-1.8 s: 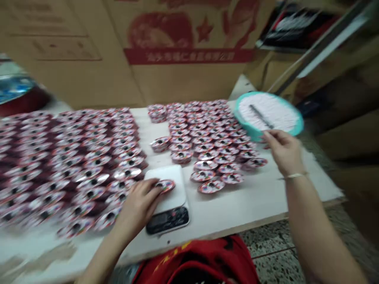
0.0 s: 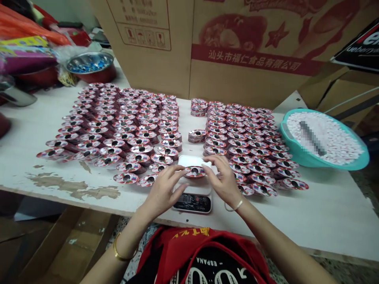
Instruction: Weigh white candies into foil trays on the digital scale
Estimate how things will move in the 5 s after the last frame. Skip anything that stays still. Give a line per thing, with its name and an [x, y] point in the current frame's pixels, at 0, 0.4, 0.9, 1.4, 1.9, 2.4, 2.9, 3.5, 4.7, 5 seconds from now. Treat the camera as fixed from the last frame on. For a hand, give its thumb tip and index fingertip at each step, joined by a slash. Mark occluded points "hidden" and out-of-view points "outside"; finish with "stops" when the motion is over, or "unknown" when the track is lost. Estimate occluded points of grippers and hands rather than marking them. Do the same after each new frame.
oval red foil tray: [195, 172] [199, 135] [198, 113] [200, 116] stops
oval red foil tray: [197, 135] [197, 135] [197, 135] [196, 133] [196, 169] stops
handful of white candies: hidden hidden hidden hidden [325, 142] [239, 176] [218, 166] hidden [222, 202] [221, 207]
left hand: [186, 186]/[190, 173] [199, 137]/[202, 129] [201, 115]/[201, 111] [195, 134]/[197, 131] [193, 172]/[198, 165] [169, 190]/[172, 180] [191, 187]/[191, 168] [186, 183]/[188, 168] [163, 213]/[167, 209] [187, 177]/[188, 173]
right hand: [205, 167]/[202, 163] [296, 144]/[295, 143] [292, 141]/[297, 145] unknown

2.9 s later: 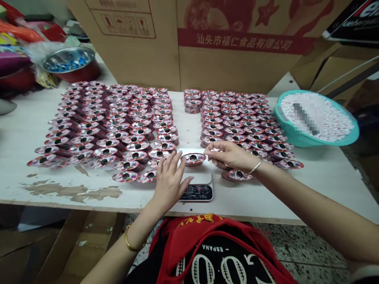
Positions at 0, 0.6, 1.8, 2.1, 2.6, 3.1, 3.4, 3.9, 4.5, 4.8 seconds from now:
handful of white candies: [216, 152] hidden [222, 186] [221, 191] [222, 190] [221, 188] [224, 194] [225, 200] stops
left hand: [191, 175]/[189, 157] [185, 173]/[186, 158] [166, 204]/[170, 200] [186, 166]/[186, 162] [190, 163]/[190, 160] [198, 159]/[197, 153] [175, 156]/[175, 150] [175, 162]/[175, 157] [196, 164]/[195, 153] [187, 160]/[186, 147]
right hand: [203, 153]/[208, 155] [193, 154]/[191, 157] [214, 182]/[214, 187] [214, 187]/[213, 191] [214, 186]/[213, 191] [214, 185]/[212, 190] [218, 185]/[212, 188] [218, 187]/[213, 188] [216, 184]/[216, 191] [216, 183]/[215, 190]

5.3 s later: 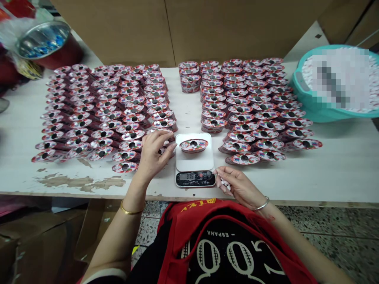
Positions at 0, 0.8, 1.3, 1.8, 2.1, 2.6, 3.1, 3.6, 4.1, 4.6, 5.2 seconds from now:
oval red foil tray: [194, 145] [189, 88] stops
oval red foil tray: [149, 164] [149, 164] [149, 164] [160, 163] [195, 149] stops
handful of white candies: [225, 184] [223, 182] [222, 186] [224, 197] [228, 196] [224, 190] [224, 185] [221, 183] hidden hidden hidden
left hand: [175, 145]/[174, 135] [190, 88]/[191, 82] [158, 150]/[155, 142] [159, 171]/[161, 169] [192, 155]/[195, 152] [185, 161]/[187, 146] [178, 162]/[182, 149] [192, 160]/[196, 147] [173, 152]/[174, 141] [168, 155]/[168, 144] [168, 156]/[169, 145]
right hand: [218, 169]/[214, 174] [215, 164]/[209, 174] [212, 170]/[209, 178] [213, 181]/[211, 186] [219, 179]/[215, 184] [215, 176]/[211, 180] [217, 175]/[212, 176] [213, 173]/[210, 175] [197, 148]/[195, 152] [195, 146]/[190, 146] [195, 145]/[187, 143]

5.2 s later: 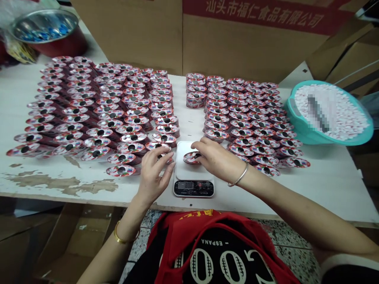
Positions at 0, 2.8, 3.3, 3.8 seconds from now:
left hand: [172, 163]/[175, 153] [159, 169]/[163, 157] [160, 182]/[163, 173] [163, 184]/[166, 177]

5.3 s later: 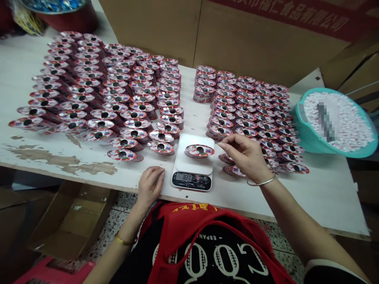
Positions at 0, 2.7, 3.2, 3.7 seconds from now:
right hand: [220, 143]/[222, 146] [365, 132]/[354, 131] [313, 112]/[311, 114] [375, 101]/[362, 113]

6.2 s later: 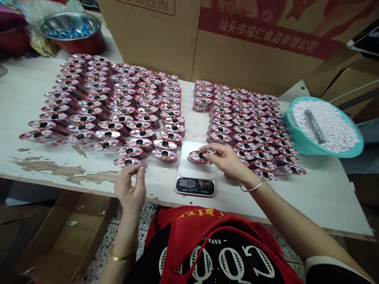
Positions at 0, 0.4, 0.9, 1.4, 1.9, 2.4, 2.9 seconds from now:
oval red foil tray: [199, 157] [199, 157] [199, 157] [199, 157] [199, 157] [205, 155] [202, 110]
handful of white candies: hidden [215, 153] [212, 152] [209, 151] [223, 154] [254, 160] [271, 160]
left hand: [141, 168]/[141, 167] [158, 173]/[159, 172] [163, 175]/[163, 175] [163, 174]/[164, 175] [165, 175]/[164, 173] [205, 159]/[206, 149] [203, 111]/[205, 106]
right hand: [204, 154]/[199, 152] [209, 148]/[205, 145] [205, 149]/[200, 146] [208, 145]/[203, 143] [219, 142]/[214, 142] [252, 149]/[244, 146] [271, 150]/[267, 146]

